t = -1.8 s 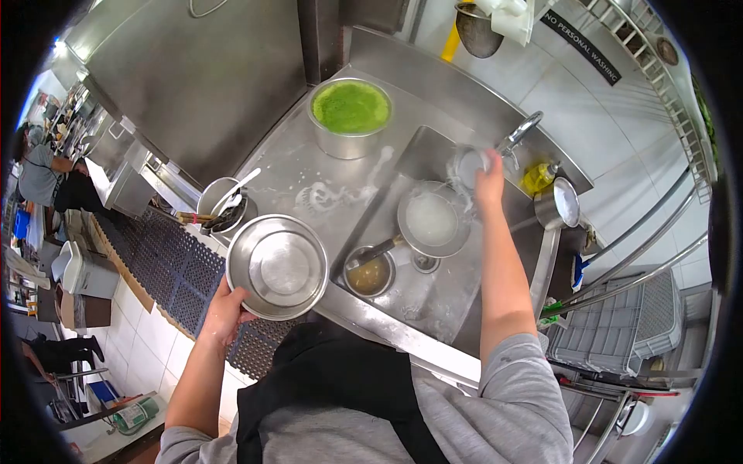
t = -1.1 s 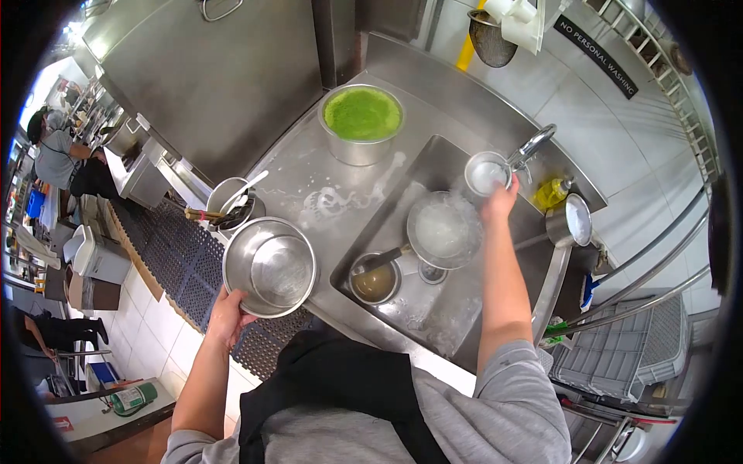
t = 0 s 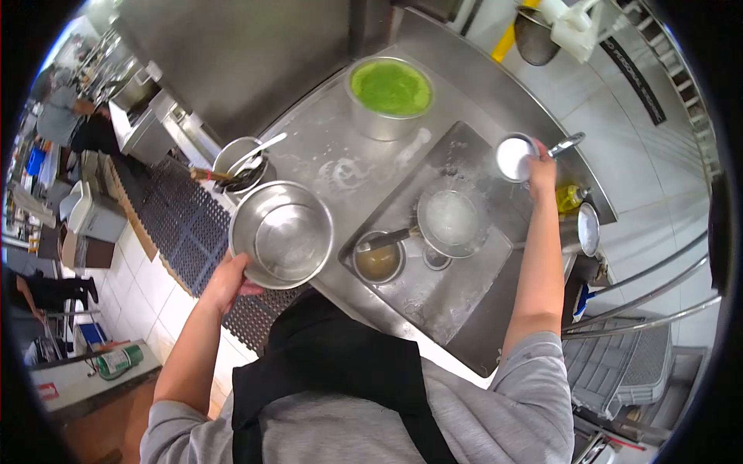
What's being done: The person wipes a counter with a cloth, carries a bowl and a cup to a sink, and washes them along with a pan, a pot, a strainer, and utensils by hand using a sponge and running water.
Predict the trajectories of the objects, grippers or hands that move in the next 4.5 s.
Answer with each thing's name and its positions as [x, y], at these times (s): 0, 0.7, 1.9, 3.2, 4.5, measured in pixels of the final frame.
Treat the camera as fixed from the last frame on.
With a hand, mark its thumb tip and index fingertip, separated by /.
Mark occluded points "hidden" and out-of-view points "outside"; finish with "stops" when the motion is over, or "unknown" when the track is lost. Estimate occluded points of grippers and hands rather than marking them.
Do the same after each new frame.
large steel bowl: [281, 234] [282, 230] [216, 258] [515, 177] [496, 190]
small steel cup: [515, 158] [373, 178] [223, 249] [507, 180] [494, 199]
left hand: [249, 258]/[253, 248] [246, 249]/[239, 218] [191, 280]/[192, 258] [498, 183]/[495, 164] [485, 195]/[480, 161]
right hand: [527, 157]/[531, 138] [398, 165]/[393, 141] [412, 133]/[425, 117] [499, 254]/[492, 248] [476, 380]/[490, 374]

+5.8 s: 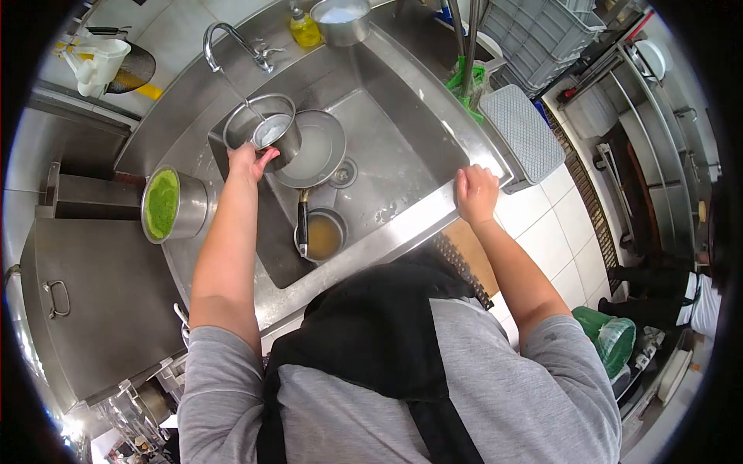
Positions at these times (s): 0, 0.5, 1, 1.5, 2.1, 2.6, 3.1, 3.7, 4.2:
left hand: [255, 145]/[260, 144] [259, 146]/[260, 143] [263, 148]/[259, 142] [268, 150]/[262, 143] [262, 150]/[243, 149] [260, 153]/[247, 152] [264, 160]/[245, 153] [267, 163]/[249, 158] [268, 164]/[250, 160]

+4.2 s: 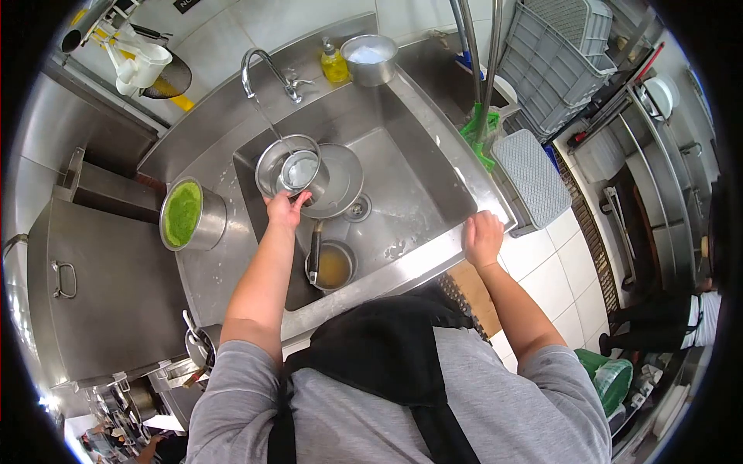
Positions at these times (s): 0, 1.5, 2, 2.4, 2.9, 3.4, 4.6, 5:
large steel bowl: [290, 169] [253, 330] [269, 391] [257, 408] [228, 343] [206, 323] stops
small steel cup: [300, 169] [260, 328] [271, 382] [257, 397] [235, 335] [207, 310] stops
steel utensil holder: [200, 346] [200, 346] [196, 360] [204, 335] [277, 143] [268, 153] [285, 165] [279, 158]
white plastic spoon: hidden hidden [192, 355] [201, 310] [232, 220] [272, 141] [194, 331] [172, 296]
wooden-handled brush: [195, 377] hidden [191, 382] [192, 342] [247, 157] [239, 159] [257, 174] [248, 170]
left hand: [290, 193]/[272, 186] [258, 367]/[233, 356] [275, 427]/[251, 414] [265, 438]/[244, 425] [233, 377]/[216, 361] [232, 248]/[220, 226] [197, 340]/[186, 333] [243, 182]/[219, 164]
right hand: [470, 220]/[473, 223] [307, 176]/[309, 169] [205, 344]/[201, 326] [221, 307]/[218, 301] [292, 140]/[293, 121] [287, 149]/[281, 136] [301, 160]/[305, 143] [298, 156]/[295, 140]

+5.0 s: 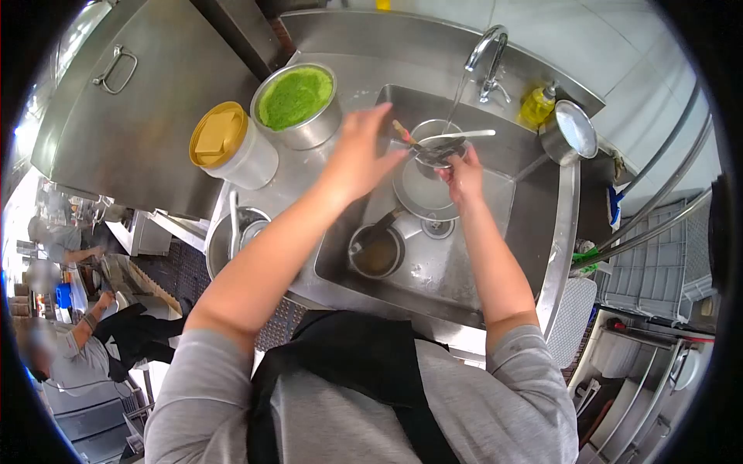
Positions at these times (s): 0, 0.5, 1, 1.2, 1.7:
large steel bowl: [234, 241] [234, 241] [234, 241] [245, 251] [245, 253]
small steel cup: [252, 232] [252, 232] [252, 232] [260, 247] [261, 247]
white plastic spoon: [234, 223] [234, 223] [234, 223] [242, 251] [241, 254]
wooden-handled brush: [404, 133] [210, 196] [210, 257] [222, 269] [223, 270]
left hand: [395, 148]/[390, 107] [177, 207]/[177, 203] [190, 255]/[150, 247] [219, 270]/[204, 262] [234, 280]/[238, 272]

